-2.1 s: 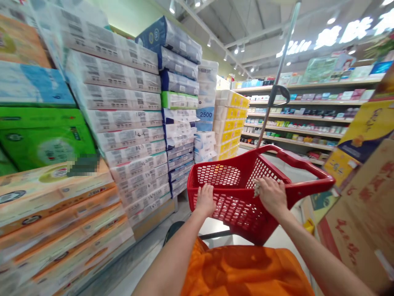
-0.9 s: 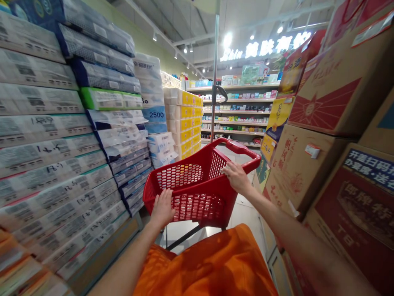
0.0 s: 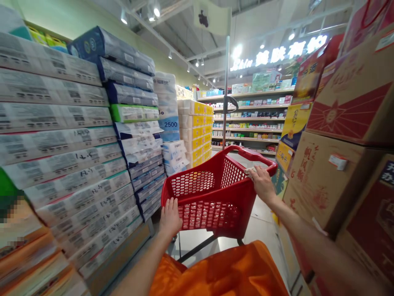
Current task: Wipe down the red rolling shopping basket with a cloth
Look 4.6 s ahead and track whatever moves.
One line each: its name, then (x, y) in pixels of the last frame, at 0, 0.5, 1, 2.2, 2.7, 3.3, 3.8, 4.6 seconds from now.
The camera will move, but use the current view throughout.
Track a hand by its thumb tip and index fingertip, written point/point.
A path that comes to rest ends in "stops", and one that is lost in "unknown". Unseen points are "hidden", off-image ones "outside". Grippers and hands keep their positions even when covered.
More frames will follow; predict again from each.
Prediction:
red rolling shopping basket: (214, 197) (214, 194) (218, 188) (218, 184) (211, 182) (206, 184) stops
crumpled whitish cloth: (249, 172) (224, 185) (208, 196) (226, 200) (216, 200) (209, 202) (200, 219) (198, 218)
left hand: (176, 219)/(175, 200) (188, 222)/(186, 201) (197, 226)/(195, 204) (202, 220)/(205, 199) (193, 220)/(195, 199) (186, 222)/(188, 199) (181, 243)/(183, 216) (193, 219)/(196, 221)
right hand: (253, 178)/(247, 172) (234, 190)/(225, 183) (215, 200)/(208, 194) (229, 205)/(224, 198) (217, 205)/(211, 198) (216, 208)/(208, 199) (199, 230)/(190, 225) (203, 226)/(194, 217)

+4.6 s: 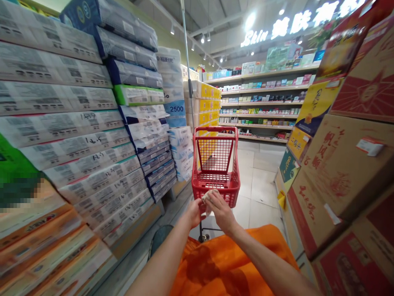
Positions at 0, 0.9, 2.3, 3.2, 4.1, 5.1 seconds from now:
crumpled whitish cloth: (207, 200) (232, 197) (214, 194) (231, 185) (233, 185) (228, 185)
left hand: (202, 200)/(205, 203) (204, 216)/(207, 209) (193, 211)/(195, 204) (196, 197)/(199, 184) (203, 201)/(206, 187) (208, 205)/(211, 187)
right hand: (212, 207)/(203, 199) (235, 209)/(226, 202) (217, 210)/(209, 204) (232, 189)/(225, 183) (233, 191)/(228, 185) (234, 191)/(227, 185)

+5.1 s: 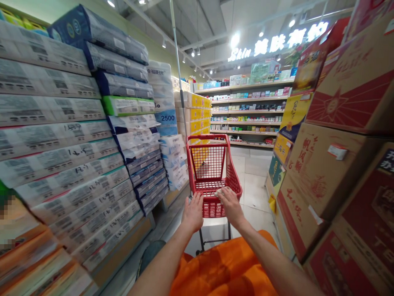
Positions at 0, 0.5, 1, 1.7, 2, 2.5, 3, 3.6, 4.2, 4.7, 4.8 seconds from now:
crumpled whitish cloth: (219, 193) (222, 193) (234, 190) (214, 195) (231, 190) (228, 191) (229, 191) (220, 194) (221, 196) (208, 196) (209, 197)
left hand: (200, 214)/(203, 196) (202, 216)/(204, 196) (201, 212)/(203, 195) (198, 215)/(203, 196) (200, 214)/(203, 196) (202, 213)/(205, 196) (200, 214)/(202, 197) (202, 215)/(205, 197) (221, 204)/(222, 192) (203, 196)/(205, 193) (207, 198)/(208, 197)
right hand: (225, 198)/(219, 193) (226, 199)/(219, 192) (234, 197)/(228, 190) (220, 201)/(213, 194) (232, 197)/(226, 190) (230, 198)/(223, 191) (231, 197)/(225, 190) (226, 200)/(219, 193) (223, 194)/(223, 183) (224, 199)/(221, 193) (225, 200)/(222, 196)

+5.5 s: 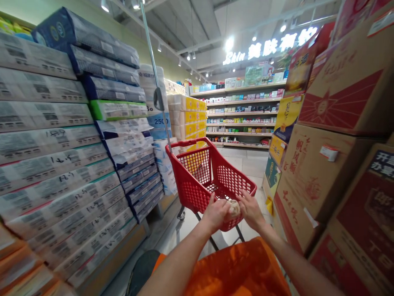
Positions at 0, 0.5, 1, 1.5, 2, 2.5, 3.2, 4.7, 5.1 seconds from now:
red rolling shopping basket: (209, 183) (206, 185) (203, 189) (200, 197) (202, 194) stops
crumpled whitish cloth: (233, 209) (224, 198) (200, 188) (163, 185) (162, 180) (178, 184) (178, 177) (218, 195) (238, 194)
left hand: (230, 210)/(230, 206) (221, 199)/(223, 193) (197, 188)/(200, 185) (159, 186)/(164, 180) (160, 184)/(163, 178) (175, 187)/(178, 183) (172, 179)/(177, 174) (185, 200)/(182, 182) (184, 201)/(183, 182)
right hand: (241, 201)/(236, 197) (236, 202)/(232, 200) (236, 201)/(233, 194) (224, 204)/(221, 192) (224, 206)/(222, 194) (224, 205)/(222, 192) (226, 205)/(223, 193) (220, 195)/(216, 189) (244, 198)/(237, 191)

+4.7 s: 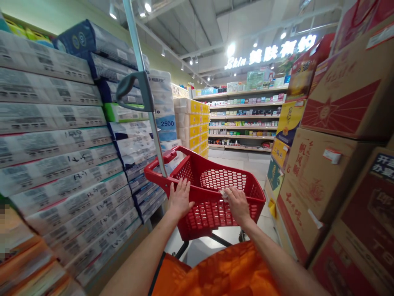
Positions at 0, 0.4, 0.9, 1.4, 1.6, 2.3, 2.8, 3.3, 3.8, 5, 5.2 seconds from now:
crumpled whitish cloth: (225, 195) (243, 194) (248, 196) (241, 194) (245, 193) (222, 192) (209, 190) (177, 182) (157, 121) (177, 190) (185, 208)
left hand: (193, 199)/(190, 181) (192, 200)/(191, 182) (193, 201)/(192, 182) (196, 203)/(194, 183) (196, 203)/(194, 183) (196, 204)/(194, 184) (170, 190)/(169, 174) (163, 194)/(164, 175) (163, 193)/(166, 175) (162, 219)/(166, 198) (167, 219)/(170, 198)
right hand: (226, 195)/(222, 189) (249, 198)/(243, 191) (254, 199)/(248, 191) (245, 197)/(241, 189) (247, 196)/(243, 190) (227, 196)/(224, 188) (212, 195)/(209, 186) (178, 189)/(174, 181) (162, 134)/(154, 129) (182, 203)/(173, 200) (186, 215)/(180, 212)

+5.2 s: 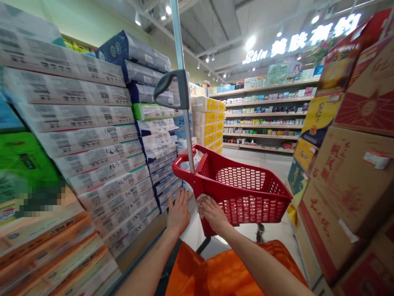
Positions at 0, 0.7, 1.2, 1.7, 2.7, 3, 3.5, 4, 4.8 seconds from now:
crumpled whitish cloth: (202, 202) (230, 193) (253, 196) (274, 202) (260, 202) (248, 195) (228, 190) (207, 189) (223, 183)
left hand: (185, 209)/(188, 191) (212, 212)/(216, 195) (236, 214)/(240, 198) (243, 217)/(247, 201) (232, 213)/(235, 197) (224, 209)/(226, 193) (209, 205)/(212, 190) (190, 205)/(194, 188) (201, 191)/(205, 175)
right hand: (203, 208)/(197, 205) (233, 205)/(225, 198) (256, 208)/(248, 200) (279, 213)/(269, 203) (265, 212)/(255, 202) (254, 206)/(245, 197) (234, 202)/(225, 194) (209, 198)/(202, 194) (232, 191)/(223, 181)

